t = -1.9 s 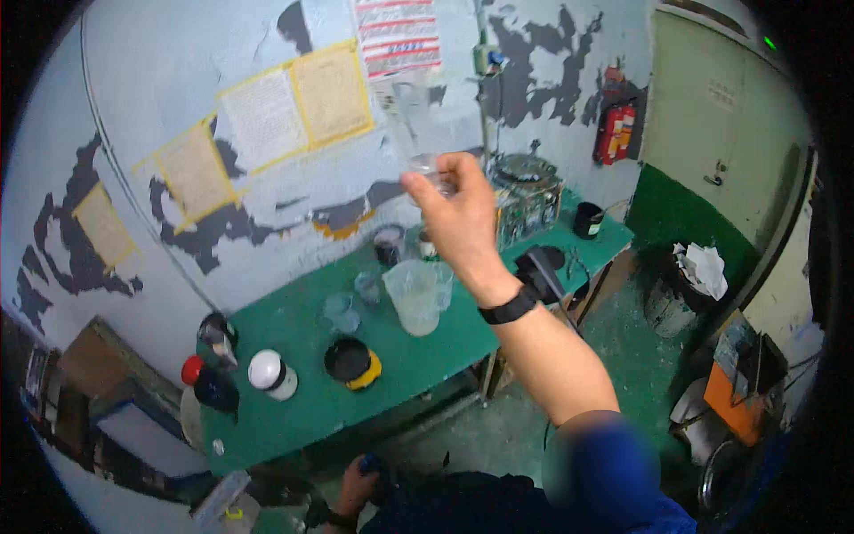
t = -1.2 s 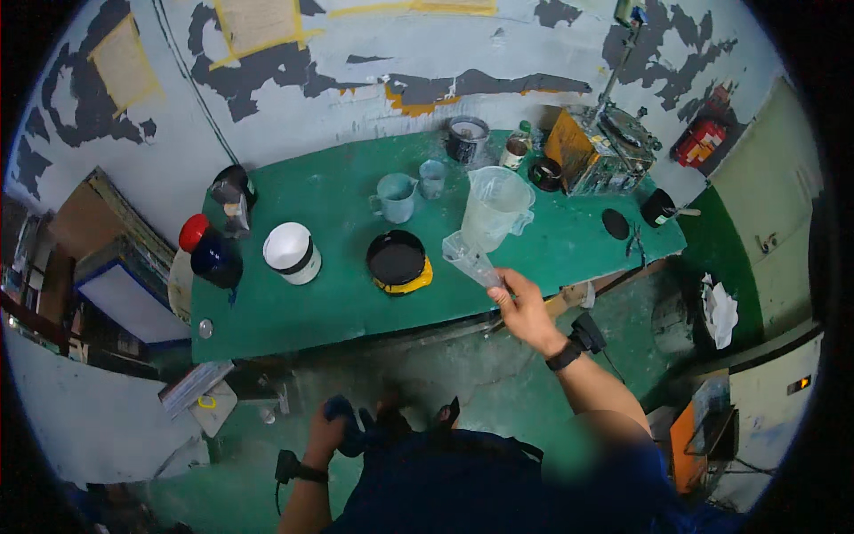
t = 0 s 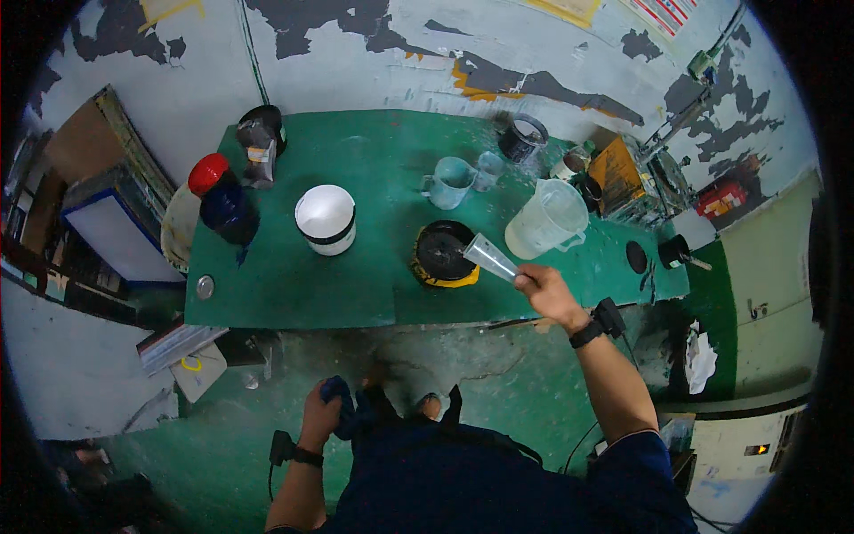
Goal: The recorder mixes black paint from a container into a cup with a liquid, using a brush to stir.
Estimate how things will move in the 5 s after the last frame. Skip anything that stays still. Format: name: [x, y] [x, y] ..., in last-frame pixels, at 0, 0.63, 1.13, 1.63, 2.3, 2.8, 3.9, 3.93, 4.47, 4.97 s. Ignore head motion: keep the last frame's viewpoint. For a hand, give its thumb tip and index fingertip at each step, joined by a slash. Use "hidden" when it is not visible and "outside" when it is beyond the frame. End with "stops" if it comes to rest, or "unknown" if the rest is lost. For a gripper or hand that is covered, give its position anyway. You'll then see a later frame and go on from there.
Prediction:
clear conical measuring cup: [492, 259] [492, 259] [495, 260] [496, 256] [496, 257] [500, 251] [586, 211] [587, 211] [565, 243] [296, 282]
blue cap: [342, 406] [340, 404] [342, 401] [343, 401] [344, 402] [347, 400] [343, 400] [343, 400] [342, 404] [310, 429]
left hand: [339, 397]/[337, 382] [334, 398]/[332, 379] [337, 396]/[337, 379] [340, 395]/[338, 379] [340, 394]/[341, 380] [342, 391]/[343, 376] [337, 389]/[338, 376] [336, 390]/[337, 376] [338, 399]/[337, 383] [299, 419]/[294, 406]
right hand: [517, 280]/[516, 278] [517, 281]/[518, 280] [520, 281]/[519, 279] [520, 279]/[520, 279] [521, 279]/[523, 279] [521, 277]/[518, 272] [605, 229]/[614, 235] [604, 227]/[614, 234] [563, 273]/[554, 267] [329, 310]/[330, 289]

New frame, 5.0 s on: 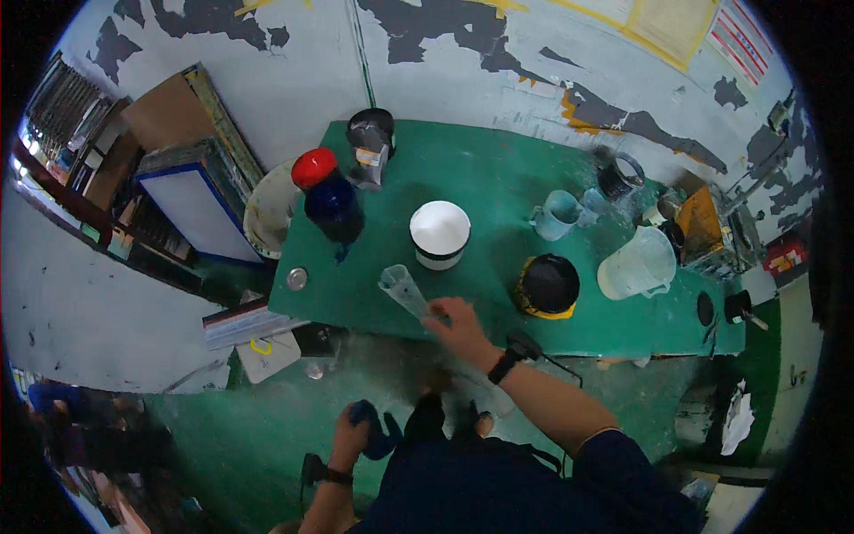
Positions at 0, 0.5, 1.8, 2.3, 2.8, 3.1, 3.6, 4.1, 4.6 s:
clear conical measuring cup: [407, 294] [352, 263] [382, 261] stops
paint-stained mixing spatula: [753, 318] [753, 318] [753, 318] [753, 318] [753, 318] [754, 320] [767, 315] [754, 329] [756, 339]
blue cap: [376, 430] [342, 430] [447, 388] [544, 419] [581, 415] [599, 412] [626, 407] [641, 404] [639, 396]
left hand: [368, 419]/[364, 405] [331, 420]/[332, 411] [461, 391]/[462, 381] [556, 424]/[548, 421] [592, 394]/[587, 402] [622, 400]/[619, 410] [627, 396]/[627, 410] [643, 403]/[640, 403] [642, 401]/[639, 395]
right hand: [429, 323]/[433, 303] [372, 290]/[372, 273] [584, 385]/[581, 380] [715, 383]/[712, 378] [770, 352]/[764, 354] [761, 324]/[756, 328] [771, 317]/[768, 319] [760, 337]/[757, 341] [763, 351]/[760, 354]

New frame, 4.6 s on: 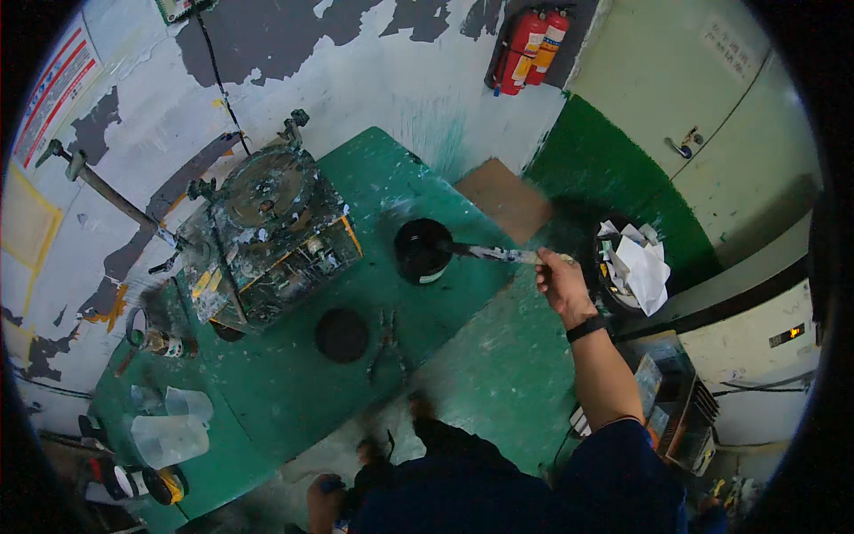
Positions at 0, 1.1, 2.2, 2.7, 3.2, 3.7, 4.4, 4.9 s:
paint-stained mixing spatula: [504, 254] [489, 262] [514, 266] [499, 236] [301, 339] [147, 488] hidden hidden
blue cap: [334, 487] [334, 494] [336, 486] [343, 486] [308, 531] outside outside outside
left hand: [342, 490]/[339, 482] [345, 496]/[340, 487] [346, 489]/[343, 481] [350, 492]/[337, 482] [303, 524]/[302, 524] outside outside outside
right hand: [542, 250]/[542, 258] [511, 266]/[505, 259] [558, 275]/[552, 272] [533, 247]/[520, 244] [321, 340]/[311, 331] [144, 508]/[135, 495] [146, 450]/[141, 437] [154, 430]/[145, 424]

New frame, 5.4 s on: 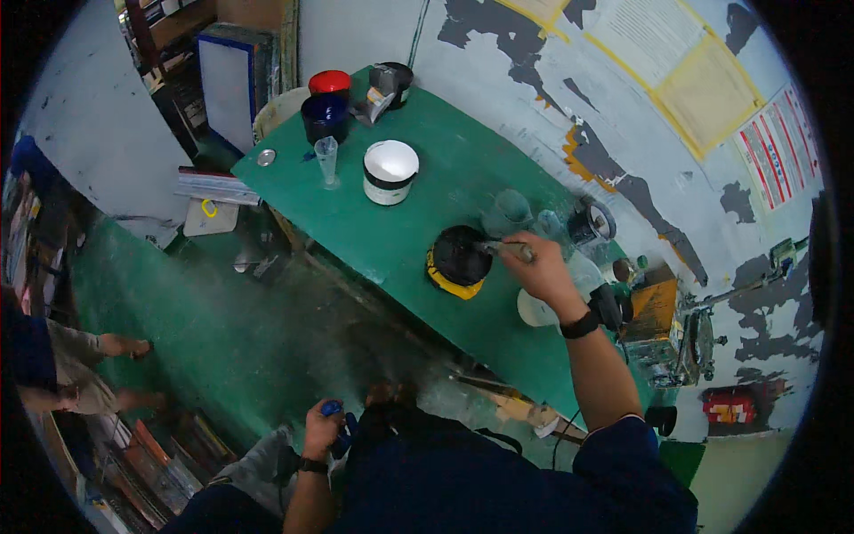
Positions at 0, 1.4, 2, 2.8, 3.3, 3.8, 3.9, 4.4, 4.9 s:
blue cap: [342, 426] [345, 423] [344, 425] [371, 398] [382, 389] [430, 352] [448, 354] [474, 340] [446, 330]
left hand: [340, 412]/[341, 404] [345, 411]/[345, 401] [346, 416]/[345, 404] [375, 392]/[372, 386] [395, 368]/[391, 371] [442, 322]/[439, 313] [450, 315]/[447, 306] [452, 301]/[449, 299] [427, 285]/[426, 282]
right hand: [505, 255]/[508, 243] [505, 250]/[505, 249] [506, 254]/[509, 252] [510, 247]/[508, 248] [506, 252]/[509, 246] [507, 241]/[507, 233] [507, 248]/[508, 236] [509, 238]/[509, 240] [497, 247]/[500, 243]

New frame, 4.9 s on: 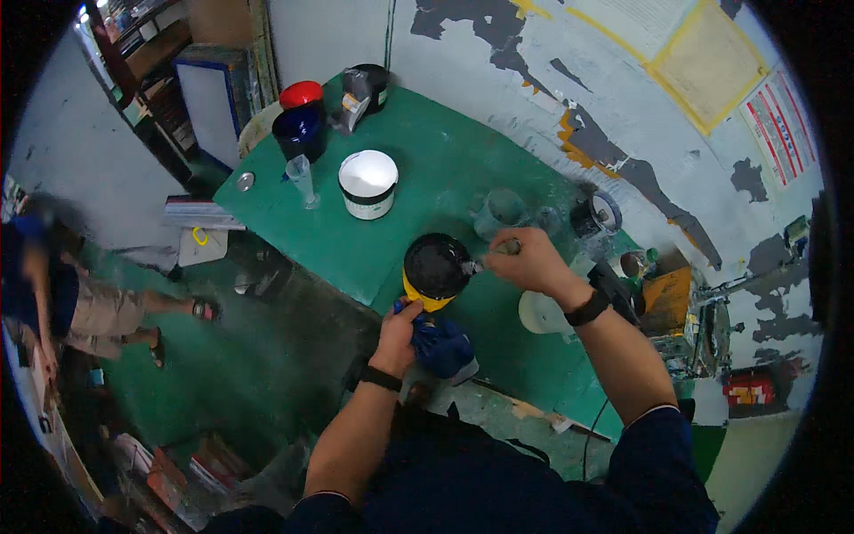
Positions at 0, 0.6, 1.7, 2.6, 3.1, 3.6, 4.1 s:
paint-stained mixing spatula: [483, 262] [484, 250] [484, 241] [488, 248] [492, 241] [485, 252] [486, 262]
blue cap: [443, 347] [419, 337] stops
left hand: [419, 301]/[419, 298] [412, 284]/[417, 281] stops
right hand: [488, 260]/[492, 254] [489, 260]/[490, 245] [490, 245]/[494, 239] [494, 255]/[496, 243] [504, 246]/[505, 243] [497, 247]/[498, 245] [496, 259]/[498, 256]

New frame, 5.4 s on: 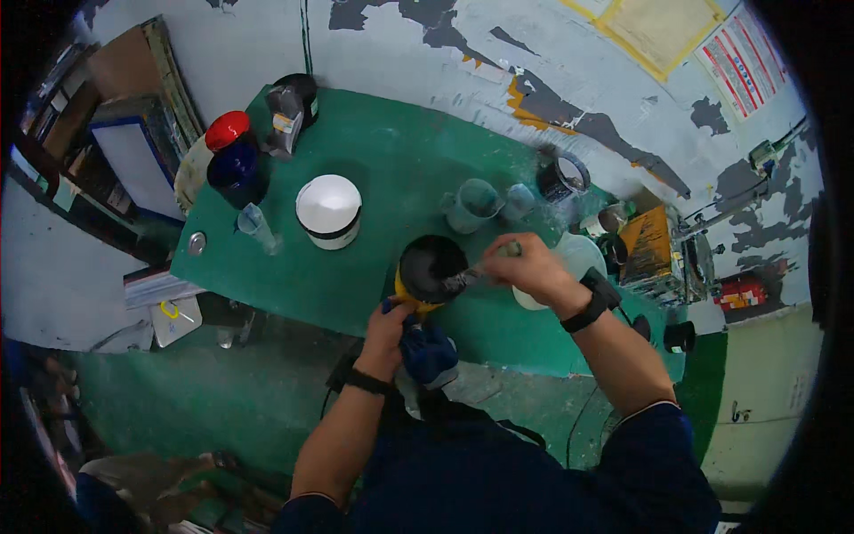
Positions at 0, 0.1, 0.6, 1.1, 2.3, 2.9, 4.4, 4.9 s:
paint-stained mixing spatula: [476, 271] [480, 252] [479, 266] [486, 260] [484, 262] [484, 256] [474, 255] [482, 265]

